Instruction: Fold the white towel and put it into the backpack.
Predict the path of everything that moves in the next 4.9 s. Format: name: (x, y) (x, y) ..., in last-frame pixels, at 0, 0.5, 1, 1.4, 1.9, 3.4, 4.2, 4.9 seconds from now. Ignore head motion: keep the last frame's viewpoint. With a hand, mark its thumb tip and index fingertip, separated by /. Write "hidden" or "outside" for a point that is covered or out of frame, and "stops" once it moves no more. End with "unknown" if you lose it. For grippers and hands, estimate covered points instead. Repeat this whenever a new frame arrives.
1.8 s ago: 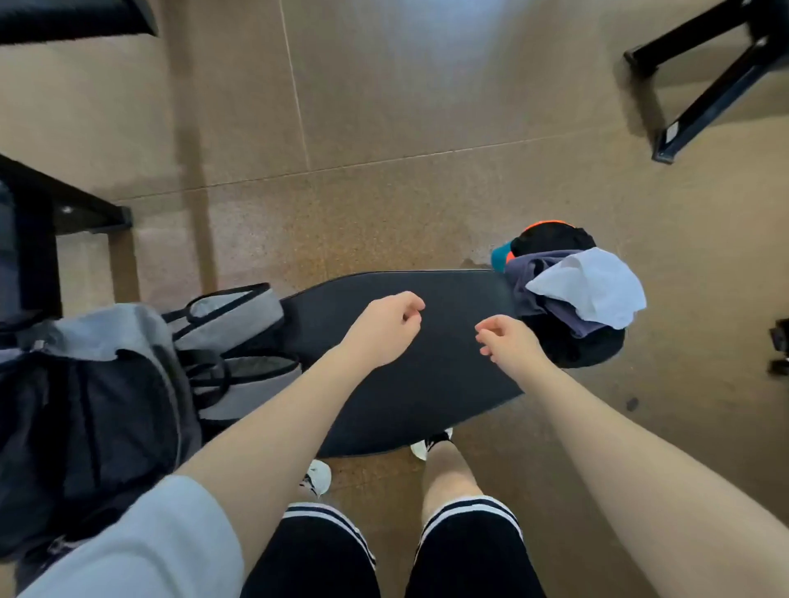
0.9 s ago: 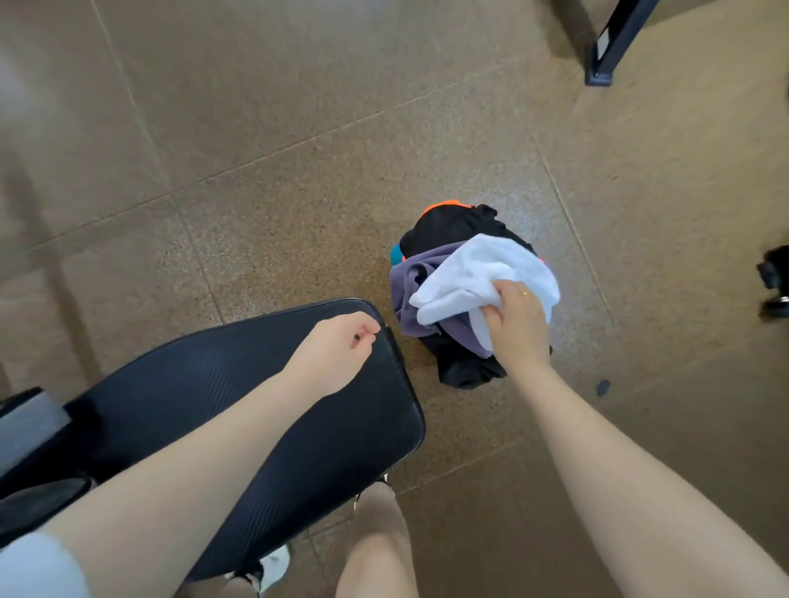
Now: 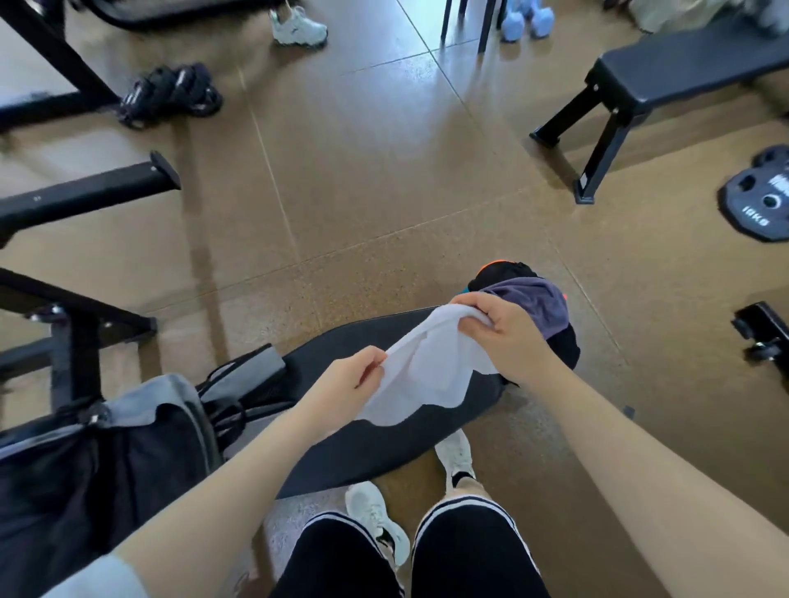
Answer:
white towel: (428, 366) (478, 304) (461, 390) (407, 397) (385, 401) (386, 422) (380, 419) (409, 409)
left hand: (382, 363)/(391, 370) (396, 373)/(400, 381) (360, 383)/(361, 399) (326, 366)/(326, 368) (428, 349)/(414, 329) (324, 445)/(309, 453) (293, 437)/(287, 450) (381, 403)/(379, 410)
right hand: (459, 315)/(444, 304) (515, 263)/(497, 266) (480, 327)/(481, 335) (409, 321)/(410, 324) (449, 362)/(453, 357) (312, 381)/(298, 371) (314, 340)/(303, 341) (382, 329)/(377, 327)

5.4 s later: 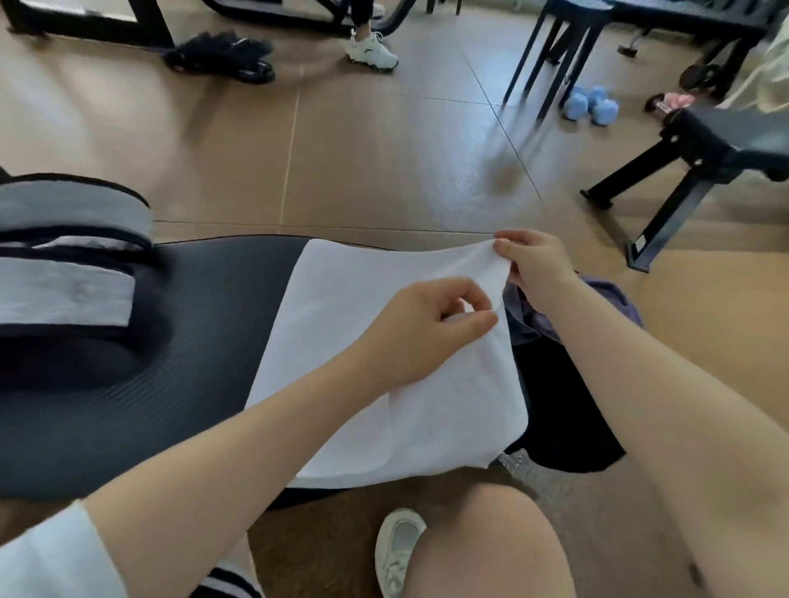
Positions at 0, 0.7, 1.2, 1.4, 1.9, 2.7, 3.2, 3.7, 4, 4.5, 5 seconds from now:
white towel: (401, 388) (388, 371) (341, 332) (341, 324) (323, 324) (321, 330) (323, 367) (335, 370) (335, 361) (344, 348) (332, 357)
left hand: (492, 311)/(486, 320) (347, 280)/(321, 249) (268, 245)/(237, 222) (322, 293)/(316, 276) (272, 400)/(276, 394) (237, 402)/(213, 371) (257, 403)/(239, 398) (362, 372)/(332, 302) (370, 354)/(323, 289) (356, 353)/(334, 297) (306, 490)/(302, 453)
right hand: (496, 245)/(491, 237) (472, 268)/(470, 263) (417, 220)/(406, 214) (383, 310)/(381, 309) (430, 327)/(426, 323) (440, 359)/(455, 343) (431, 361)/(451, 383) (431, 301)/(445, 320) (423, 261)/(423, 265) (399, 349)/(402, 300) (376, 448)/(382, 426)

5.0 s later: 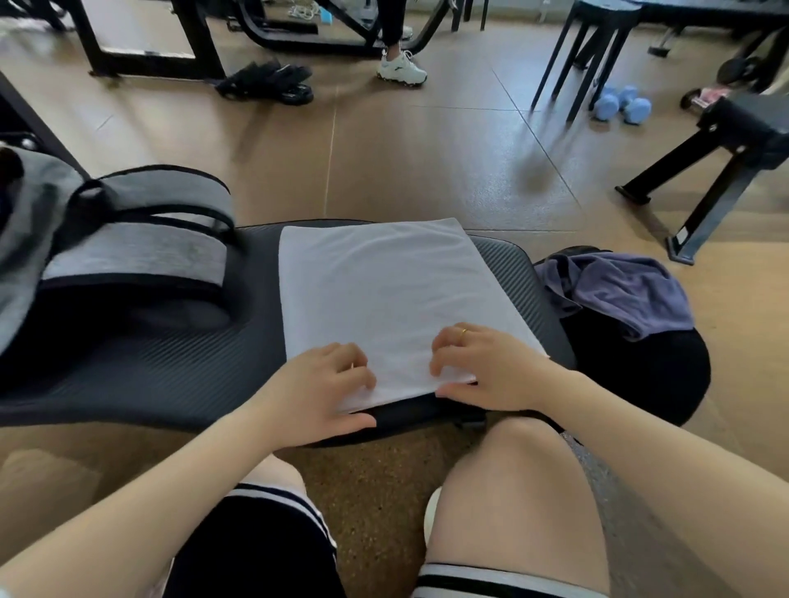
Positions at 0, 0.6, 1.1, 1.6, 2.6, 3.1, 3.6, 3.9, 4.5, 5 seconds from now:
white towel: (394, 308) (389, 295) (401, 305) (397, 286) (395, 284) (390, 299) (369, 293) (361, 298) (338, 302) (321, 303)
left hand: (377, 417)/(370, 391) (321, 352)/(333, 343) (294, 287)/(303, 291) (286, 235)/(292, 239) (392, 285)/(348, 239) (398, 296)/(342, 251) (443, 272)/(444, 252) (385, 264)/(380, 258) (332, 281)/(329, 254) (277, 313)/(231, 295)
right hand: (436, 387)/(439, 374) (502, 320)/(494, 315) (493, 279)/(489, 281) (462, 237)/(463, 242) (430, 259)/(427, 231) (442, 278)/(459, 253) (442, 261)/(442, 236) (397, 277)/(388, 255) (362, 310)/(367, 254) (338, 293)/(372, 270)

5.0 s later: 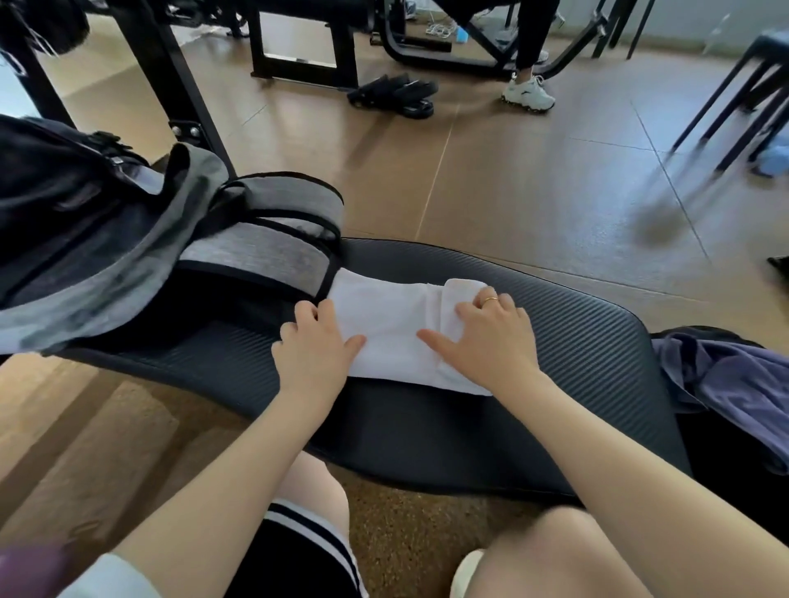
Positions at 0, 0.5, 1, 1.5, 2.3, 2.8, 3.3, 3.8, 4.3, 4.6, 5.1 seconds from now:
white towel: (404, 333) (411, 333) (428, 323) (430, 327) (480, 316) (469, 331) (440, 316) (97, 241) outside (37, 171) (45, 218)
black and gray backpack: (117, 240) (117, 240) (117, 240) (117, 240) (117, 240) (117, 240) (117, 240) (117, 240) (117, 240) outside outside
left hand: (360, 332)/(323, 305) (370, 327)/(376, 302) (389, 327)/(390, 290) (396, 320)/(345, 278) (498, 406)/(501, 328) (455, 404)/(473, 346) (448, 392)/(428, 301) (163, 271)/(136, 237) outside (9, 252)/outside outside
right hand: (424, 327)/(462, 310) (447, 321)/(481, 309) (471, 301)/(473, 292) (441, 364)/(443, 303) (495, 358)/(466, 307) (487, 331)/(467, 298) (469, 345)/(449, 314) (159, 254)/(151, 216) (14, 95)/(30, 115) (59, 164)/(70, 177) (68, 203)/(75, 215)

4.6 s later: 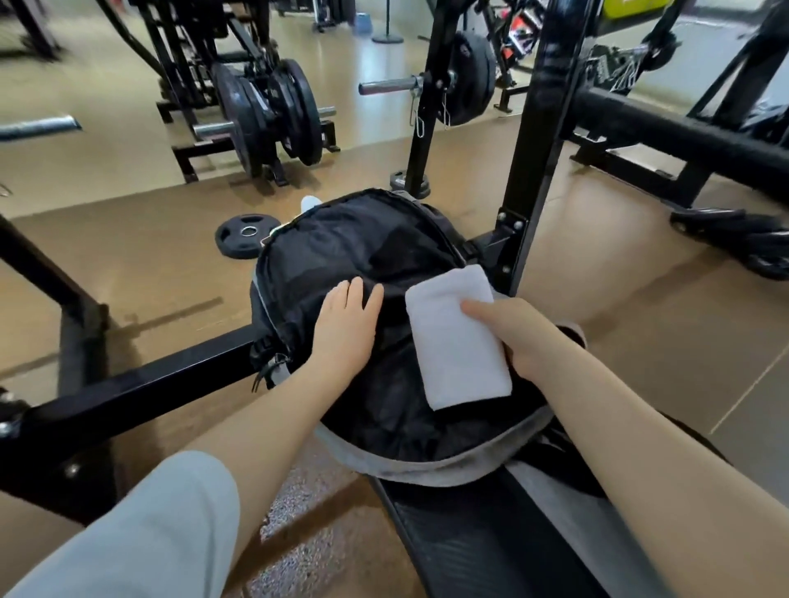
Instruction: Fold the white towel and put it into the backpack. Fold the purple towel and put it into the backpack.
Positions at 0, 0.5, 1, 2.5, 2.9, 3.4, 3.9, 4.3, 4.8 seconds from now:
white towel: (456, 338) (422, 354) (360, 342) stops
black and gray backpack: (394, 333) (416, 345) (423, 368) outside stops
left hand: (365, 327)/(371, 281) (358, 248)/(350, 238) (348, 287)/(343, 279) outside outside outside outside unknown
right hand: (456, 305)/(456, 316) (432, 321)/(429, 332) (357, 383)/(383, 321) outside outside unknown

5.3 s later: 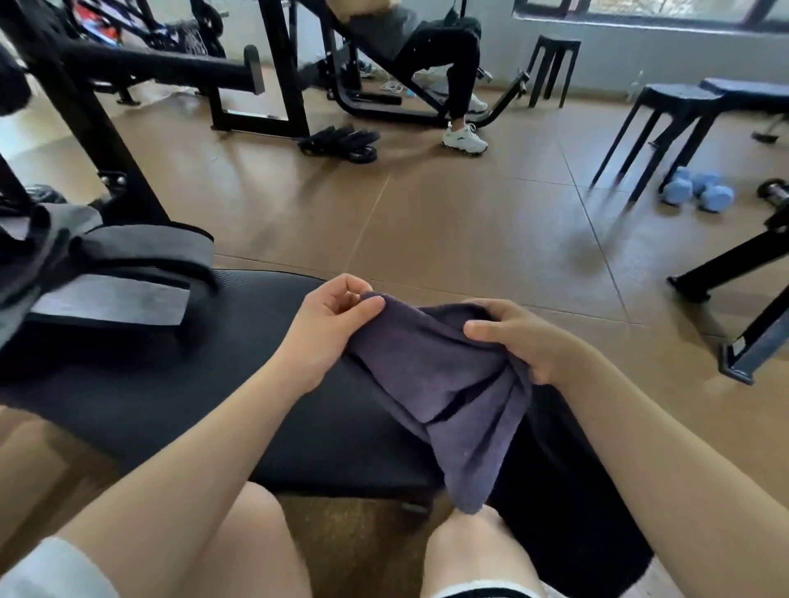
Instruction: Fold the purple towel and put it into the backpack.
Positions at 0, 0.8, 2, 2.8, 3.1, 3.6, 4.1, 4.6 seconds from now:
purple towel: (446, 382) (402, 402) (350, 371) (337, 367) (339, 368) (341, 361) (325, 357) (345, 350)
left hand: (383, 301)/(374, 307) (308, 363)/(292, 363) (212, 277)/(213, 278) (426, 436)/(428, 433) (417, 515)/(446, 435) (411, 428)/(413, 417) (405, 379)/(408, 385) (371, 376)/(378, 373)
right hand: (451, 331)/(437, 323) (475, 304)/(466, 305) (324, 242)/(320, 241) (487, 374)/(491, 368) (461, 420)/(451, 421) (499, 364)/(502, 375) (476, 339)/(482, 337) (555, 319)/(546, 324)

